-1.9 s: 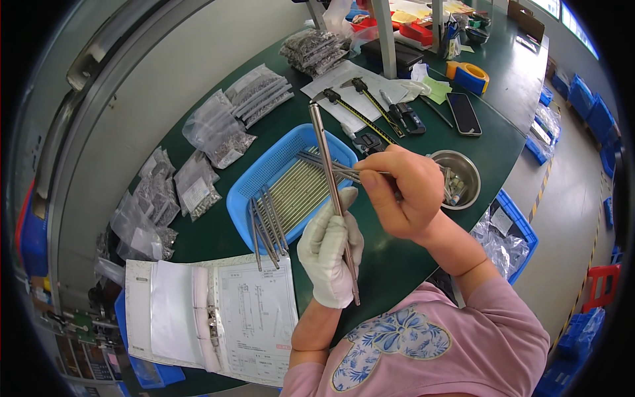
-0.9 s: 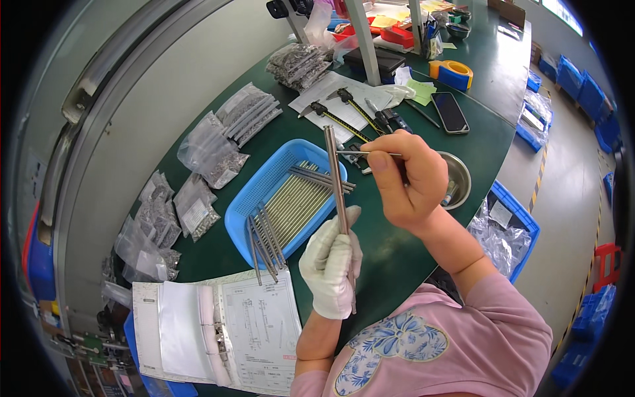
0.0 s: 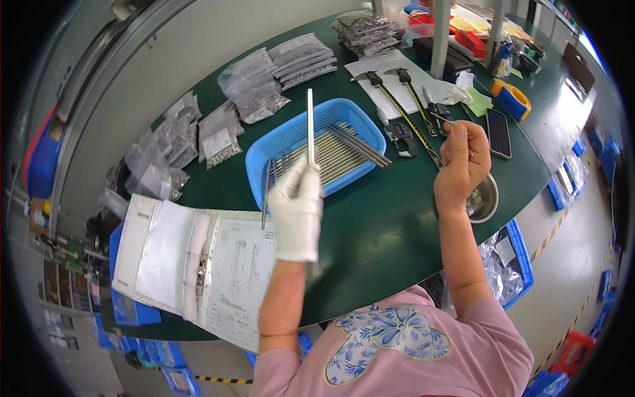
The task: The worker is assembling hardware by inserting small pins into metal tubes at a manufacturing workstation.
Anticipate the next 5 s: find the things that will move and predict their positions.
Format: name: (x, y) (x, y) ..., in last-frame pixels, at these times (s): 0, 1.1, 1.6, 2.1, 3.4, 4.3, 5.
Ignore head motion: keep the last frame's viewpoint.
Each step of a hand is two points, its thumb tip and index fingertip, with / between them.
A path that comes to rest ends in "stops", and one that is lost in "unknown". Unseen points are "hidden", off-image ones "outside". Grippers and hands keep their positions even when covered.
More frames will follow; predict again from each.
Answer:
steel rod with cross holes: hidden (332, 153) (319, 172) (310, 176) (315, 179) (307, 182) (326, 183)
thin metal pin: (446, 121) (397, 159) (366, 224) (350, 232) (349, 215) (361, 206) (358, 191)
left hand: (317, 171)/(317, 154) (324, 134)/(333, 144) (301, 153)/(318, 156) (295, 166)/(308, 166) (307, 173)/(320, 171) (293, 176)/(317, 171) (314, 183)/(339, 174)
right hand: (455, 127)/(445, 124) (401, 157)/(398, 160) (368, 218)/(377, 223) (354, 231)/(369, 233) (347, 214)/(368, 220) (363, 209)/(381, 215) (362, 188)/(376, 197)

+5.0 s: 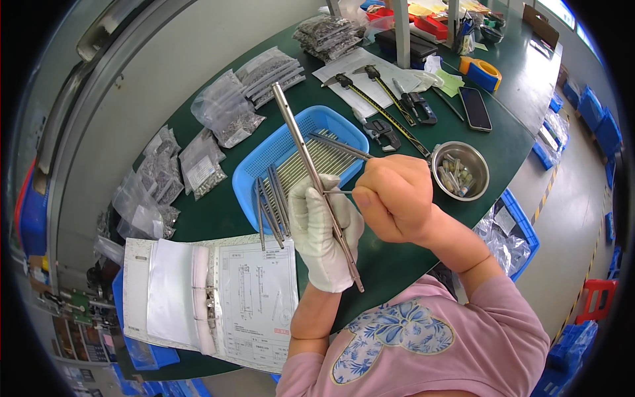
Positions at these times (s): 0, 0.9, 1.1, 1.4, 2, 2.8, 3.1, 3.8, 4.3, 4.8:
steel rod with cross holes: (320, 190) (334, 181) (327, 184) (334, 185) (349, 186) (354, 186) (347, 187) (361, 194) (376, 191) (266, 196)
thin metal pin: (352, 192) (358, 185) (382, 174) (366, 150) (379, 145) (379, 150) (413, 143) (397, 121) (378, 123) (387, 130)
left hand: (308, 191)/(331, 178) (328, 182)/(339, 177) (324, 186)/(338, 180) unknown
right hand: (356, 188)/(372, 194) (355, 185)/(360, 176) (379, 171)/(387, 166) (375, 149)/(384, 144) (385, 148)/(396, 143) (385, 153)/(392, 150) (411, 144)/(419, 140) (405, 121)/(412, 120) (396, 126)/(399, 122) (393, 129)/(394, 132)

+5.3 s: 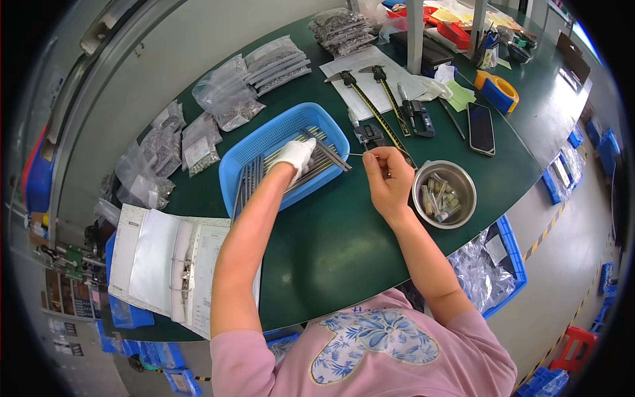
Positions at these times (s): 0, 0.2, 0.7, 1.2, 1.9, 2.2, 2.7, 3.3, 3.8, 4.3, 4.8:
steel rod with cross holes: (325, 152) (322, 156) (274, 168) (259, 175) (265, 173) (263, 179) (274, 180) (271, 184) (279, 186) (288, 186) (299, 191)
thin metal pin: (363, 155) (359, 156) (319, 215) (295, 227) (310, 216) (292, 211) (297, 218) (289, 184) (287, 186) (315, 165) (323, 153)
left hand: (305, 145)/(304, 154) (313, 141)/(318, 149) (261, 152)/(275, 150) (250, 169)/(261, 164) (256, 166)/(268, 161) (257, 173)/(268, 170) (266, 177)/(277, 174) (263, 187)/(280, 184) (271, 187)/(282, 187) (278, 188)/(291, 189) (294, 202)/(308, 197)
right hand: (364, 155)/(367, 156) (362, 156)/(365, 157) (329, 207)/(332, 208) (305, 227)/(305, 226) (312, 217)/(313, 215) (299, 210)/(300, 207) (304, 216)/(306, 214) (295, 189)/(295, 187) (294, 189)/(297, 184) (325, 172)/(324, 165) (326, 157)/(327, 148)

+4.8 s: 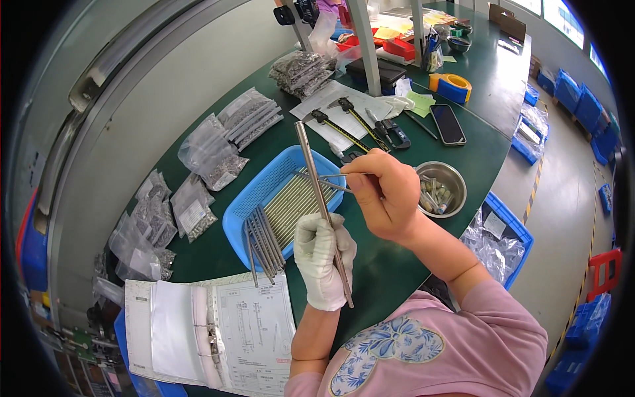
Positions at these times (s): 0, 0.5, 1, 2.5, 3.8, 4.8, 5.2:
steel rod with cross holes: (326, 216) (335, 217) (341, 218) (266, 237) hidden hidden hidden
steel rod with cross holes: (324, 182) (324, 182) (324, 182) (324, 182) (286, 217) (279, 227) (281, 228)
thin metal pin: (343, 175) (345, 183) (362, 149) (373, 166) (337, 251) (321, 246) (323, 246)
left hand: (324, 227)/(333, 220) (334, 224)/(339, 224) (341, 228)/(347, 229) (274, 204)/(266, 210) (263, 209)/(289, 212) (255, 223)/(284, 219) (258, 226)/(287, 220)
right hand: (346, 178)/(346, 169) (351, 182)/(352, 177) (367, 150)/(370, 146) (377, 166)/(377, 171) (338, 247)/(362, 249) (329, 243)/(328, 239) (325, 245)/(324, 241)

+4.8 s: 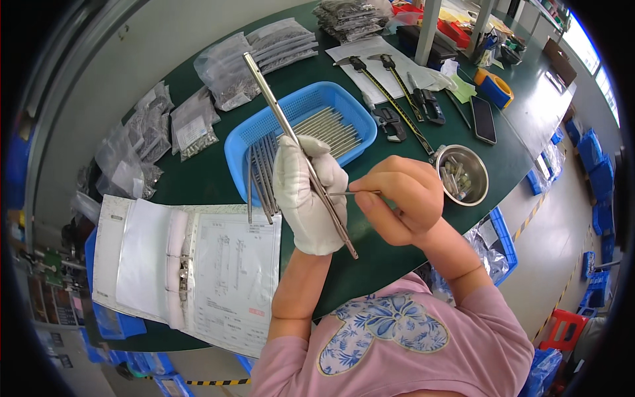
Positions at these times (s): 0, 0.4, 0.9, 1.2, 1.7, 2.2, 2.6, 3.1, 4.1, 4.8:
steel rod with cross holes: (303, 158) (304, 160) (300, 153) (306, 158) (316, 158) (324, 159) (343, 162) (344, 164) (370, 172) (304, 175)
thin metal pin: (353, 193) (360, 191) (337, 191) (380, 179) (366, 157) (439, 130) (418, 116) (460, 128) (450, 96) (408, 200)
left hand: (279, 145)/(316, 149) (281, 149)/(319, 151) (282, 151)/(320, 150) (289, 152)/(329, 153) (300, 155)/(336, 149) (318, 157)/(350, 151) (339, 164)/(371, 162) (349, 168)/(369, 169) (377, 179)/(385, 181) (288, 138)/(313, 143)
right hand: (362, 191)/(365, 186) (354, 193)/(358, 187) (343, 196)/(346, 193) (363, 184)/(367, 180) (360, 166)/(360, 158) (393, 142)/(398, 137) (388, 130)/(386, 121) (408, 131)/(412, 130) (410, 110)/(407, 102) (399, 207)/(397, 193)

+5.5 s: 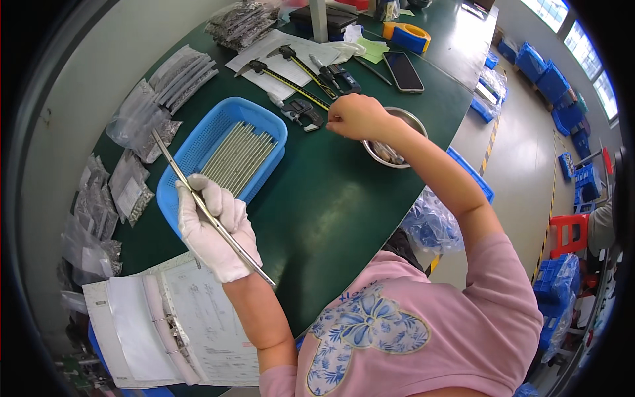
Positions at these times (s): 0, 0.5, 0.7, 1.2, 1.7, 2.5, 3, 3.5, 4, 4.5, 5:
steel rod with cross holes: (208, 214) (197, 217) (206, 206) (207, 203) (209, 203) (207, 202) (214, 202) (220, 195) (227, 192) (235, 189) (255, 189)
thin metal pin: hidden hidden hidden (259, 238) (262, 237) (262, 240) (258, 217) (261, 217) (250, 182) (250, 189) (265, 133)
left hand: (179, 185)/(200, 179) (169, 189)/(185, 180) (178, 182)/(197, 172) (185, 187)/(201, 169) (184, 187)/(200, 168) (181, 188)/(200, 166) (194, 193)/(218, 171) (200, 188)/(226, 169) unknown
right hand: (332, 130)/(334, 128) (326, 107)/(344, 110) (335, 112)/(338, 119) (271, 232)/(263, 226) (269, 232)/(265, 227) (269, 234)/(273, 232) (262, 214)/(267, 212) (265, 213)/(268, 211) (256, 178)/(263, 177) (256, 192)/(261, 184) (268, 132)/(268, 123)

